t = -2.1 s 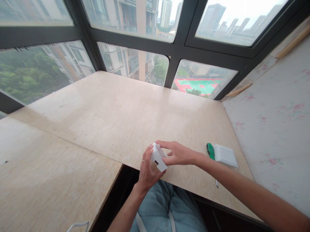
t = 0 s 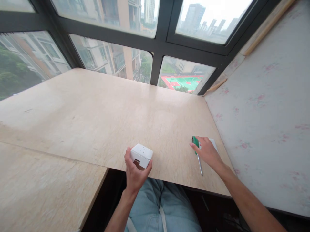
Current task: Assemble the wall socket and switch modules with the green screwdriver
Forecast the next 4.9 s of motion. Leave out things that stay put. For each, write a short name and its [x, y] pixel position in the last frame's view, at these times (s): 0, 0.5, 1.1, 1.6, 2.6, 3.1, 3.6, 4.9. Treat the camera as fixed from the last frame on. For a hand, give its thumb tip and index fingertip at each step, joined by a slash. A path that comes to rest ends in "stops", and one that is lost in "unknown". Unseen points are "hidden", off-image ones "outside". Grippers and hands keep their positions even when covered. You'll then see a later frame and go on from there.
white wall socket box: [141, 156] [142, 157] [141, 154] [141, 152] [144, 148] [142, 148] [140, 149] hidden
green screwdriver: [198, 151] [201, 153] [197, 159] [222, 145] [173, 158] [173, 152] [172, 156] [169, 172]
white socket faceplate frame: [142, 151] [143, 152] [141, 149] [141, 148] [145, 144] [143, 144] [141, 145] hidden
left hand: [150, 160]/[128, 147] [151, 161]/[132, 147] [148, 155]/[133, 143] [148, 153]/[132, 143] [150, 150]/[137, 138] [149, 151]/[135, 139] [148, 152]/[129, 139] unknown
right hand: [193, 142]/[193, 137] [192, 140]/[193, 140] [186, 146]/[187, 147] [217, 156]/[215, 141] [173, 162]/[170, 160] [180, 155]/[173, 155] [170, 160]/[165, 158] [162, 164]/[158, 171]

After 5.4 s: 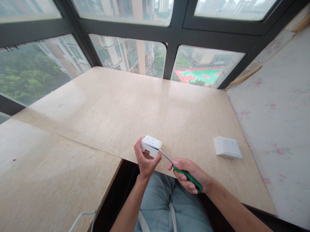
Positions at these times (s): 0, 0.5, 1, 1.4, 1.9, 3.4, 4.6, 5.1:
white wall socket box: [151, 146] [156, 147] [156, 148] [156, 147] [159, 148] [149, 133] [147, 134] [150, 137]
green screwdriver: [180, 171] [186, 169] [188, 166] [188, 165] [192, 166] [195, 88] [163, 125] [167, 129]
white socket faceplate frame: [152, 142] [157, 143] [157, 143] [157, 143] [191, 92] [196, 84] [165, 120] [161, 126]
left hand: [160, 150]/[142, 138] [162, 154]/[146, 138] [163, 154]/[147, 137] [163, 154]/[148, 137] [165, 155]/[149, 139] [150, 139]/[138, 128] [151, 140]/[136, 131] [151, 146]/[141, 132]
right hand: [173, 162]/[169, 168] [177, 161]/[174, 168] [178, 159]/[176, 167] [179, 159]/[177, 167] [181, 156]/[180, 163] [193, 92]/[195, 90] [165, 129]/[160, 127] [166, 135]/[163, 130]

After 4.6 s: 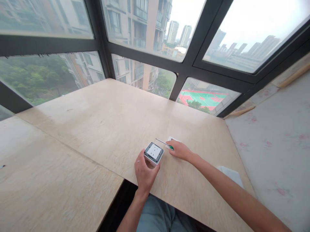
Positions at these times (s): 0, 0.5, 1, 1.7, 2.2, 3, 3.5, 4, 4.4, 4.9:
white wall socket box: [154, 153] [156, 158] [152, 158] stops
green screwdriver: [169, 146] [175, 152] [184, 158] [185, 158] [175, 152] [172, 149] [171, 149] [170, 149] [169, 150] [163, 161]
white socket faceplate frame: [172, 142] [172, 150] stops
left hand: [157, 161]/[144, 149] [156, 167]/[148, 151] [139, 159]/[131, 146] [149, 167]/[147, 147] [152, 168]/[147, 148] [151, 165]/[147, 149] stops
right hand: [171, 150]/[166, 147] [175, 158]/[170, 152] [185, 164]/[183, 152] [184, 159]/[191, 140] [174, 152]/[179, 138] [170, 149]/[175, 137] [169, 149]/[173, 137] [168, 149]/[172, 138] [165, 152]/[168, 141] [160, 168]/[155, 160]

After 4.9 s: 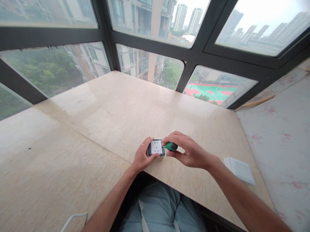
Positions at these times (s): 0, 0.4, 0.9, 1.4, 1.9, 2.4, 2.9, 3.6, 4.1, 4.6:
green screwdriver: [170, 146] [171, 149] [172, 135] [169, 139] [167, 136] [169, 137] [169, 137] [171, 137] [172, 136] [172, 134]
right hand: [167, 153]/[162, 145] [170, 155]/[164, 148] [171, 130]/[171, 128] [167, 139]/[162, 134] [169, 136]/[161, 129] [170, 137]/[164, 135] [168, 139]/[161, 131] [167, 131]/[174, 127] [169, 129]/[176, 126] [167, 125]/[177, 123]

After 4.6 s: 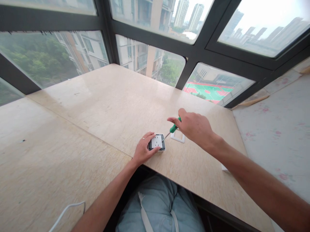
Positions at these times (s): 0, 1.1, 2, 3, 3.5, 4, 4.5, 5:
green screwdriver: [173, 129] [184, 126] [177, 138] [175, 138] [176, 138] [176, 138] [168, 130] [174, 127]
right hand: [169, 119]/[179, 118] [170, 124]/[172, 124] [163, 140]/[162, 141] [163, 140]/[162, 139] [162, 140]/[162, 140] [161, 142]/[160, 139] [159, 131]/[161, 131] [171, 113]/[175, 117]

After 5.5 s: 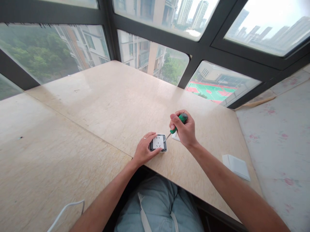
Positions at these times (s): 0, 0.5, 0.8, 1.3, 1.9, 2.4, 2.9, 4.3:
green screwdriver: [175, 128] [179, 130] [179, 130] [176, 131] [174, 129] [177, 124] [177, 140] [179, 137]
right hand: [172, 115]/[175, 118] [177, 121]/[179, 121] [177, 124]/[181, 123] [172, 125]/[179, 122] [173, 128]/[171, 124] [177, 113]/[176, 106] [165, 142]/[161, 141] [165, 142]/[166, 146]

